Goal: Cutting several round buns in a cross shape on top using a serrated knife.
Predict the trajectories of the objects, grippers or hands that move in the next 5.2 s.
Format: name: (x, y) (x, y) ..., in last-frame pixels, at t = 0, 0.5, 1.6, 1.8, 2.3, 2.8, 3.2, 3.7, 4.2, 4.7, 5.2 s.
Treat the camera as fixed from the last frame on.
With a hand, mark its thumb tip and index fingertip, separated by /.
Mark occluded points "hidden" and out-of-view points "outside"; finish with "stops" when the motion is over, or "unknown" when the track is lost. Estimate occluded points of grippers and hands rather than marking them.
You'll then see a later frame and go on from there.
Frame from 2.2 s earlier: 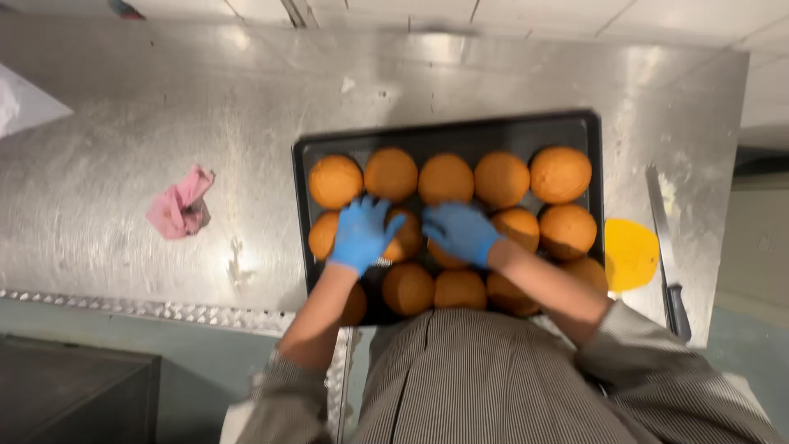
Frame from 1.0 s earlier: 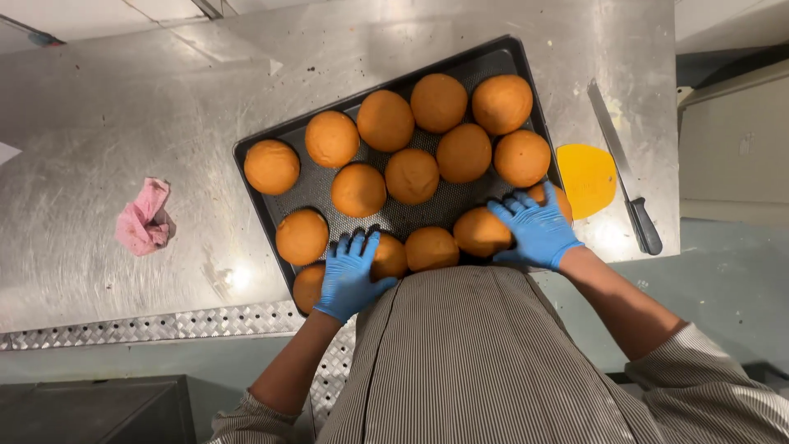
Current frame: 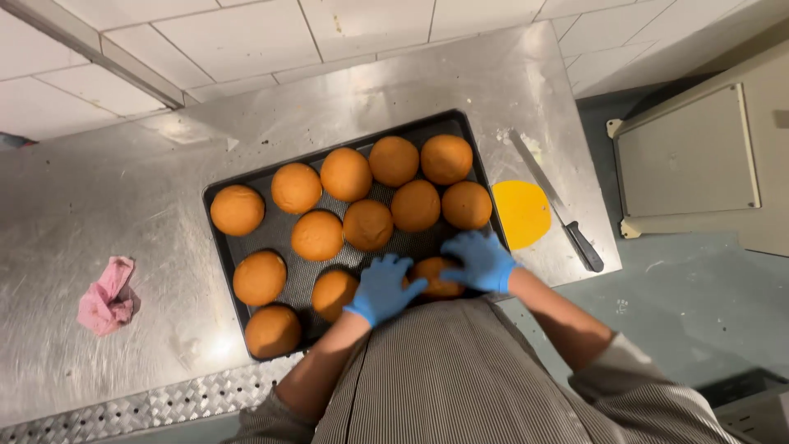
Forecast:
serrated knife with black handle: (556, 203) (556, 203) (556, 203) (556, 203) (556, 203) (556, 203) (556, 203) (521, 204) (563, 181) (507, 219) (505, 201)
round bun: (237, 210) (237, 210) (237, 210) (237, 210) (237, 210) (240, 230) (446, 287) (482, 265) (519, 263) (533, 242) (573, 265)
round bun: (272, 331) (260, 336) (271, 348) (271, 349) (269, 358) (299, 353) stops
left hand: (423, 286)/(407, 266) (300, 324)/(263, 309) (310, 362)/(269, 323) (309, 364)/(258, 332) (299, 362)/(264, 328) (263, 245)/(229, 205) (444, 328)/(450, 265) (455, 252)/(489, 225) (493, 271)/(526, 222) (512, 247)/(543, 216) (557, 277)/(563, 232)
right hand: (444, 276)/(448, 249) (440, 291)/(445, 270) (314, 317)/(325, 295) (281, 355)/(288, 335) (279, 368)/(277, 339) (437, 260)/(442, 250) (459, 285)/(456, 250) (562, 255)/(578, 232) (610, 272)/(602, 255) (607, 341)/(615, 323) (601, 334)/(608, 322)

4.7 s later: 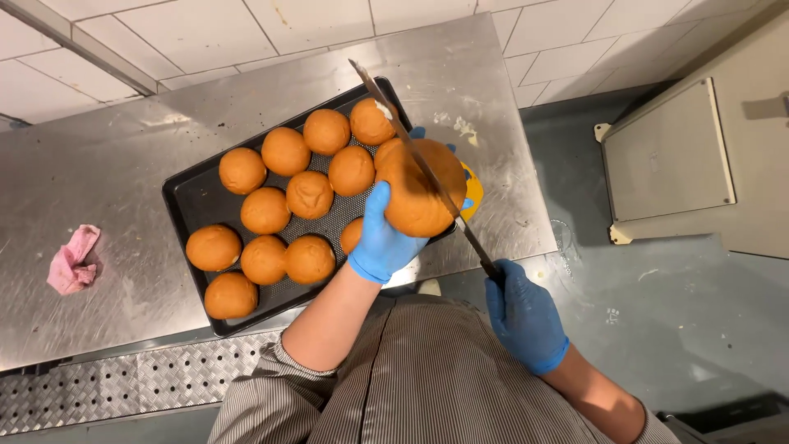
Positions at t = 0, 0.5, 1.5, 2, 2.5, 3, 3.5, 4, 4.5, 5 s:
serrated knife with black handle: (434, 183) (433, 165) (446, 189) (436, 216) (439, 215) (465, 207) (448, 202) (449, 188) (435, 187) (406, 217)
round bun: (420, 187) (452, 206) (434, 197) (417, 188) (442, 205) (429, 206) (433, 182) (454, 190) (441, 197) (362, 192)
left hand: (380, 182)/(430, 163) (415, 208)/(444, 176) (384, 191)/(433, 161) (362, 170)/(410, 130) (391, 192)/(440, 171) (376, 186)/(431, 163) (384, 172)/(427, 152) (410, 180)/(450, 164) (398, 188)/(432, 166) (337, 198)/(338, 177)
right hand: (488, 282)/(495, 266) (485, 277)/(491, 265) (510, 302)/(518, 287) (503, 313)/(511, 302) (495, 310)/(503, 297) (520, 308)/(523, 294) (499, 312)/(506, 299) (491, 296)/(498, 286) (476, 293)/(483, 283) (451, 301)/(449, 287)

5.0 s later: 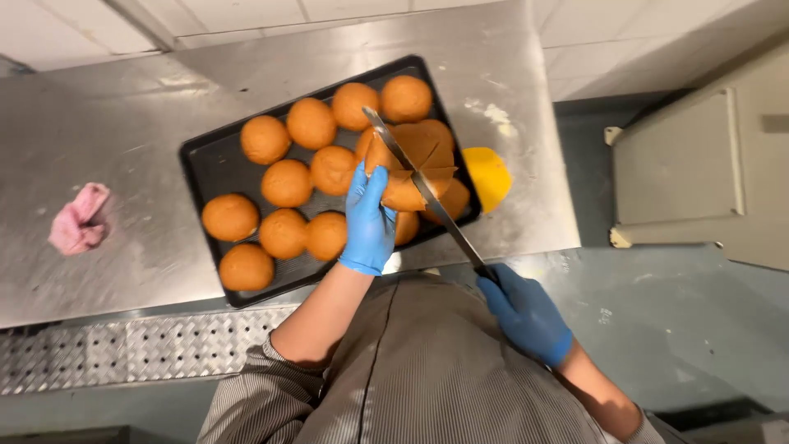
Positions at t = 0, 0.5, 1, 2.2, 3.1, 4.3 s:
serrated knife with black handle: (432, 200) (468, 156) (466, 158) (496, 140) (487, 182) (493, 199)
round bun: (411, 164) (225, 172) (204, 164) stops
round bun: (265, 139) (265, 139) (260, 122) (485, 154) (498, 161) (496, 182)
left hand: (378, 170)/(378, 149) (210, 163)/(203, 160) (284, 143)/(256, 102) (431, 153)/(475, 147) (445, 162)/(482, 145) (447, 168)/(476, 155)
right hand: (485, 284)/(482, 271) (486, 261)/(480, 263) (464, 261)/(461, 263) (516, 264)/(523, 254) (521, 277)/(527, 271) (527, 298)/(534, 291)

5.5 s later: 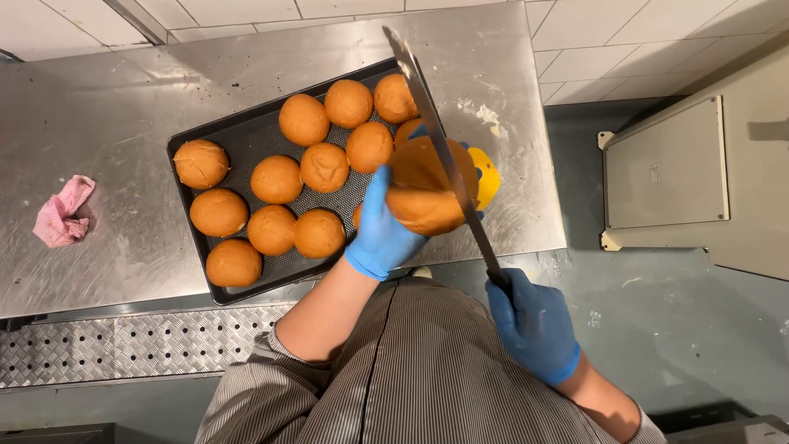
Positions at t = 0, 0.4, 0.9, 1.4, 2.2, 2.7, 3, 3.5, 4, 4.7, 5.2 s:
serrated knife with black handle: (452, 170) (432, 191) (386, 167) (328, 179) (458, 145) (502, 106) (514, 117) (533, 90) (460, 162) (457, 175) (483, 177)
round bun: (430, 186) (414, 174) (381, 166) (274, 151) (229, 134) stops
round bun: (303, 120) (303, 120) (303, 120) (303, 120) (301, 103) (325, 104) (406, 152) (449, 170) (456, 170) (467, 177) (449, 166)
left hand: (383, 167)/(431, 154) (371, 165)/(419, 150) (339, 161)/(377, 143) (259, 156)/(246, 131) (329, 128)/(301, 79) (340, 115)/(320, 71) (406, 168)/(394, 120) (397, 150)/(467, 136) (404, 166)/(452, 154) (420, 167)/(463, 153) (399, 144)/(451, 129)
right hand: (493, 288)/(494, 279) (469, 294)/(475, 286) (427, 269)/(435, 264) (378, 252)/(388, 254) (451, 244)/(445, 253) (467, 199)/(464, 203) (480, 199)/(472, 198) (505, 190)/(511, 172) (503, 274)/(510, 263) (493, 277)/(502, 270) (534, 291)/(537, 281)

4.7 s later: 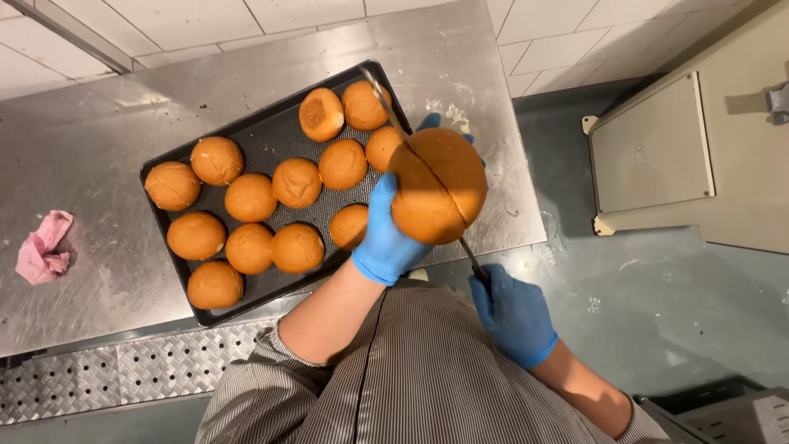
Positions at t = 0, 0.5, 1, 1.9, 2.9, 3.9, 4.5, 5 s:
serrated knife with black handle: (432, 183) (455, 184) (438, 179) (466, 174) (388, 167) (413, 226) (408, 176) (455, 167)
round bun: (436, 186) (416, 177) (425, 168) (393, 174) (382, 172) (238, 148) stops
round bun: (322, 113) (322, 113) (322, 113) (322, 113) (322, 113) (303, 122) (326, 150) (448, 169)
left hand: (391, 179)/(434, 161) (365, 159)/(418, 139) (377, 155)/(424, 139) (336, 179)/(398, 140) (341, 174)/(390, 156) (319, 150)/(301, 96) (300, 128)/(344, 127) (399, 147)/(476, 112)
right hand: (473, 281)/(482, 274) (511, 294)/(514, 283) (485, 285)/(491, 279) (519, 296)/(518, 285) (430, 268)/(440, 265) (410, 264)/(422, 262) (410, 288)/(419, 284) (480, 293)/(487, 282)

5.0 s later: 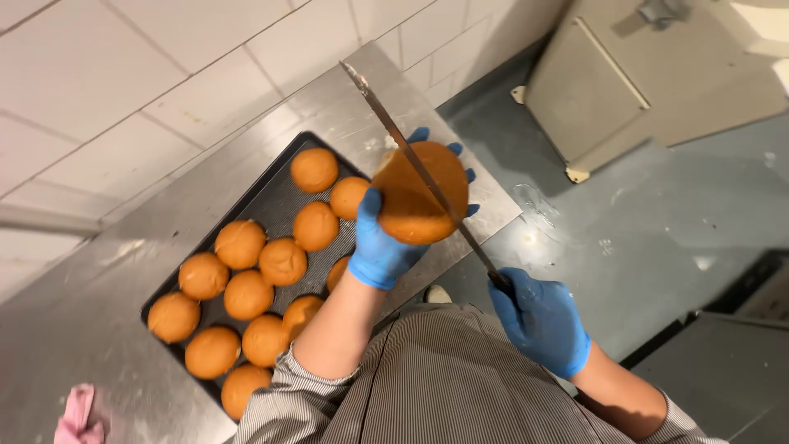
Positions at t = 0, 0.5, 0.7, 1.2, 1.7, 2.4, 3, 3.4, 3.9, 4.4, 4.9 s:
serrated knife with black handle: (429, 185) (429, 202) (411, 185) (431, 213) (437, 192) (419, 214) (451, 184) (417, 212) (418, 220) (401, 192) (463, 163)
round bun: (420, 192) (421, 203) (416, 192) (425, 209) (428, 204) (399, 195) (394, 215) (389, 199) (400, 207) (347, 182) (275, 187)
left hand: (370, 192)/(426, 136) (389, 201)/(425, 162) (372, 194)/(412, 171) (364, 210)/(413, 176) (385, 203)/(423, 184) (354, 199)/(400, 173) (340, 215)/(386, 171) (354, 204)/(393, 179) (356, 208)/(392, 182) (320, 189)/(327, 175) (338, 163)/(303, 134)
right hand: (494, 289)/(497, 276) (492, 293)/(498, 279) (482, 282)/(488, 270) (501, 295)/(500, 287) (503, 289)/(510, 280) (490, 298)/(496, 286) (521, 297)/(518, 288) (489, 300)/(494, 291) (476, 298)/(478, 288) (452, 261)/(456, 254) (494, 245)/(503, 240)

